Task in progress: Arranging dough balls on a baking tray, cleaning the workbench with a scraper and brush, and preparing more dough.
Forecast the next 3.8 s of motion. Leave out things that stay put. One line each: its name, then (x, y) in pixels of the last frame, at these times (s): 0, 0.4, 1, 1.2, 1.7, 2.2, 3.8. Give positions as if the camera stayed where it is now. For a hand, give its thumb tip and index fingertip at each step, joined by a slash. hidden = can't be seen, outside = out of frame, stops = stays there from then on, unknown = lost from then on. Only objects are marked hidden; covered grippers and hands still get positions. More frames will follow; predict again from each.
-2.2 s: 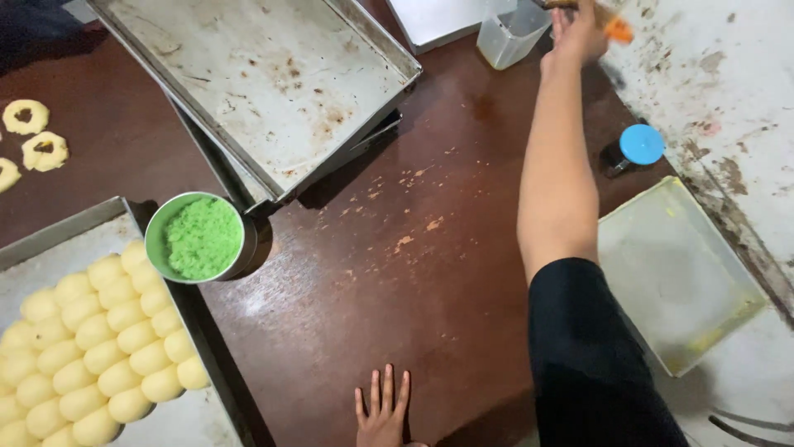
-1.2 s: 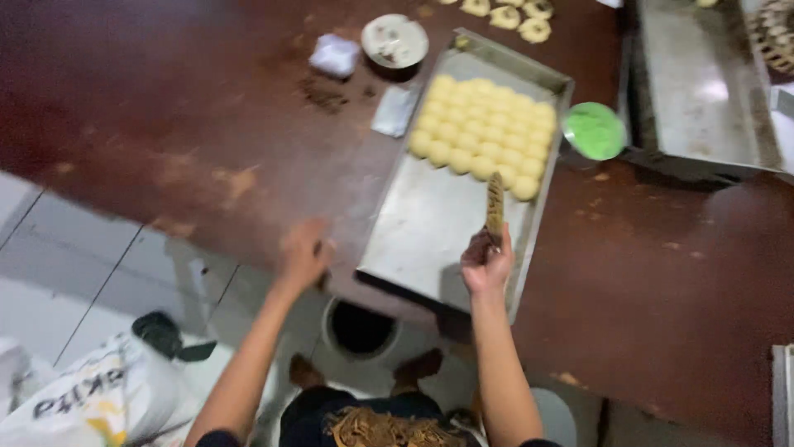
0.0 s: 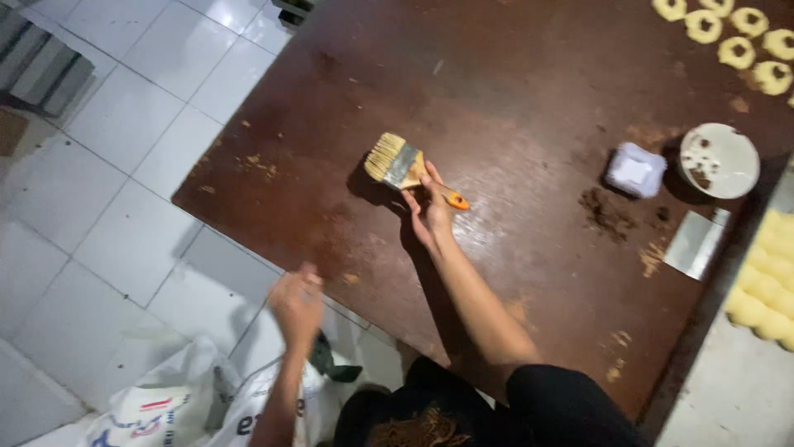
wide brush with orange-tipped handle: (409, 170) (311, 104) (397, 169) (282, 114) (354, 203) (415, 294) (559, 264)
left hand: (312, 274)/(312, 275) (171, 154)/(182, 158) (230, 153)/(236, 183) (228, 161)/(231, 192) (230, 159)/(244, 173) (224, 164)/(248, 177) (230, 171)/(238, 190)
right hand: (425, 177)/(426, 161) (321, 104)/(328, 95) (396, 161)/(406, 156) (286, 120)/(295, 115) (338, 214)/(342, 210) (415, 295)/(423, 287) (550, 248)/(552, 247)

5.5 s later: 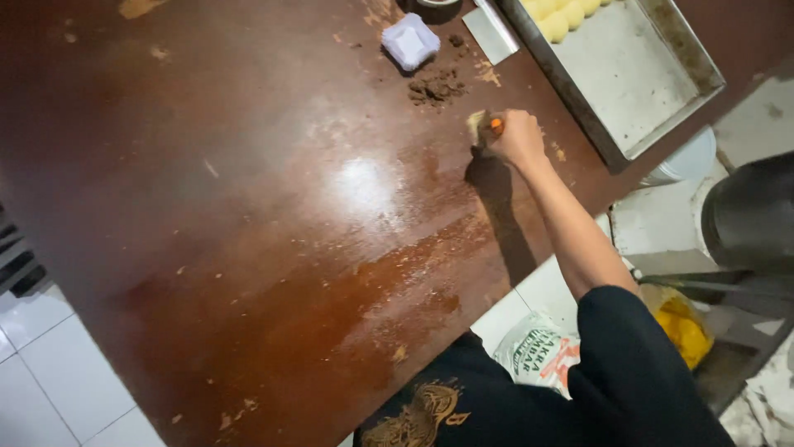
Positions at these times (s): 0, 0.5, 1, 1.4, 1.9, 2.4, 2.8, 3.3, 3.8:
wide brush with orange-tipped handle: (485, 129) (393, 300) (442, 320) outside (330, 410) (420, 218) (240, 295) (218, 243) (81, 360)
right hand: (476, 140)/(474, 136) (401, 306)/(393, 304) (448, 348)/(437, 333) outside (329, 427)/(316, 419) (424, 213)/(424, 208) (235, 307)/(227, 307) (219, 240)/(225, 235) (118, 376)/(89, 374)

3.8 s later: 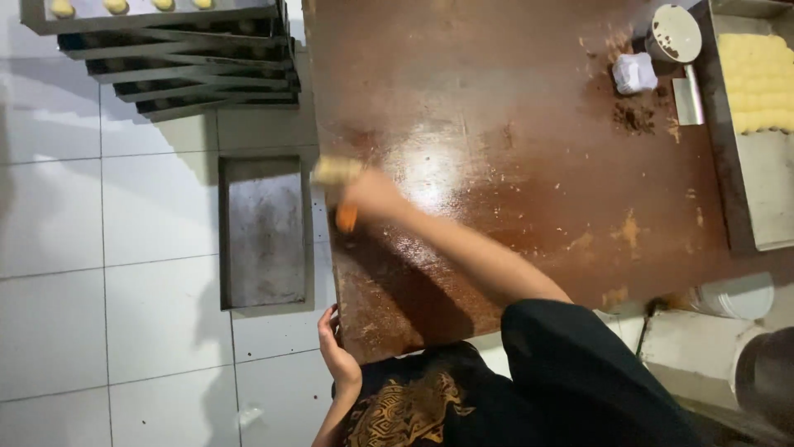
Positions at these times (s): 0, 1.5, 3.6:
wide brush with orange-tipped handle: (342, 186) (583, 177) (635, 209)
left hand: (321, 330)/(333, 309) (285, 331)/(305, 322) (265, 348)/(280, 334)
right hand: (357, 211)/(340, 199) (585, 178)/(583, 179) (625, 217)/(626, 202)

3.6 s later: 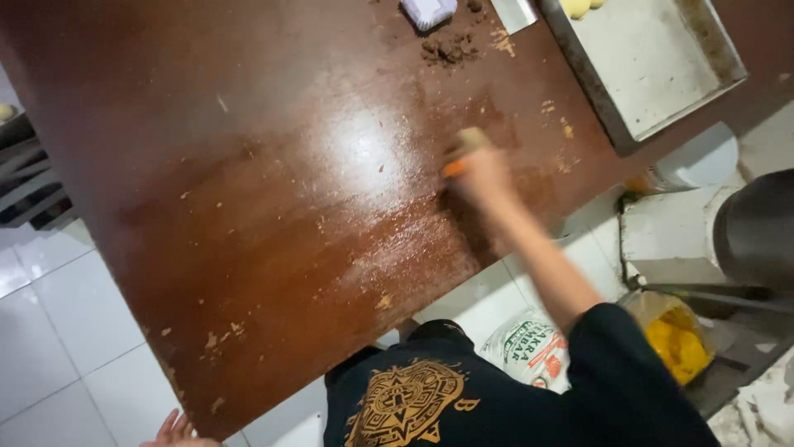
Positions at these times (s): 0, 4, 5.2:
wide brush with orange-tipped handle: (464, 154) (597, 120) outside
right hand: (457, 166)/(453, 149) (568, 134)/(558, 128) outside

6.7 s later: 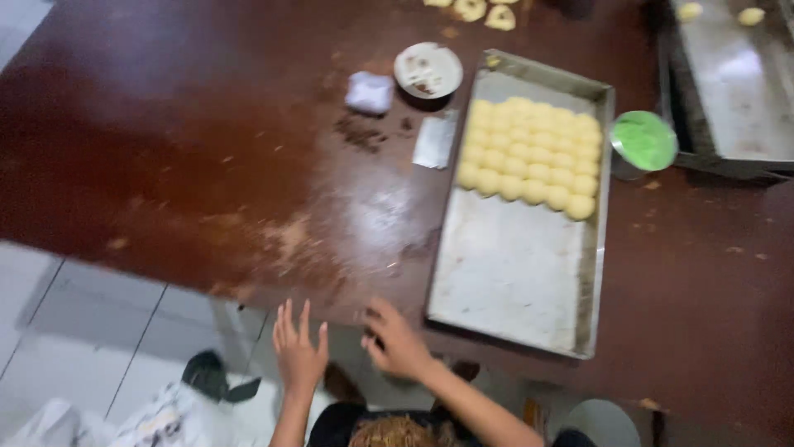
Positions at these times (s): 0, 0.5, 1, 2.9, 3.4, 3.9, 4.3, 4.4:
pale yellow dough ball: (468, 176) (468, 176) (468, 176) (468, 176) (489, 195) (494, 195) (494, 190) (491, 200)
left hand: (323, 324)/(306, 302) (206, 229)/(171, 200) (204, 180)/(170, 146) unknown
right hand: (365, 340)/(358, 315) (260, 216)/(276, 179) (256, 204)/(281, 167) (485, 223)/(487, 234) (509, 188)/(511, 196) (503, 188)/(509, 204) (514, 200)/(518, 208) (507, 219)/(510, 217)

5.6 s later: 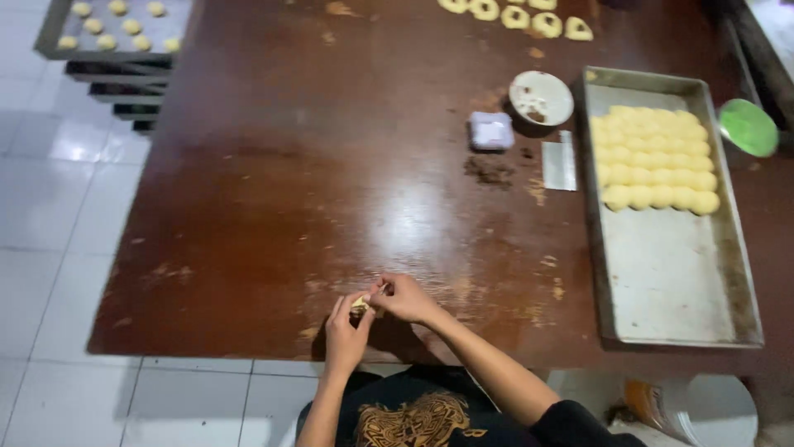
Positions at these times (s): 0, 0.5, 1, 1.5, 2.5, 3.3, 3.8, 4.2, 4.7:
pale yellow dough ball: (361, 304) (220, 328) (154, 330) (129, 338) (55, 325) hidden hidden hidden (106, 338)
pale yellow dough ball: (617, 197) (617, 197) (617, 197) (617, 197) (617, 197) (617, 197) (570, 185) (544, 273) (370, 314)
left hand: (375, 309)/(367, 293) (197, 314)/(229, 308) (126, 321)/(139, 316) (117, 320)/(128, 337) (121, 339)/(88, 312) unknown
right hand: (368, 299)/(374, 292) (238, 322)/(237, 315) (168, 283)/(188, 303) (134, 304)/(164, 325) (222, 313)/(212, 301) (602, 238)/(608, 237) (582, 176)/(585, 183) (538, 280)/(551, 278) (393, 312)/(404, 291)

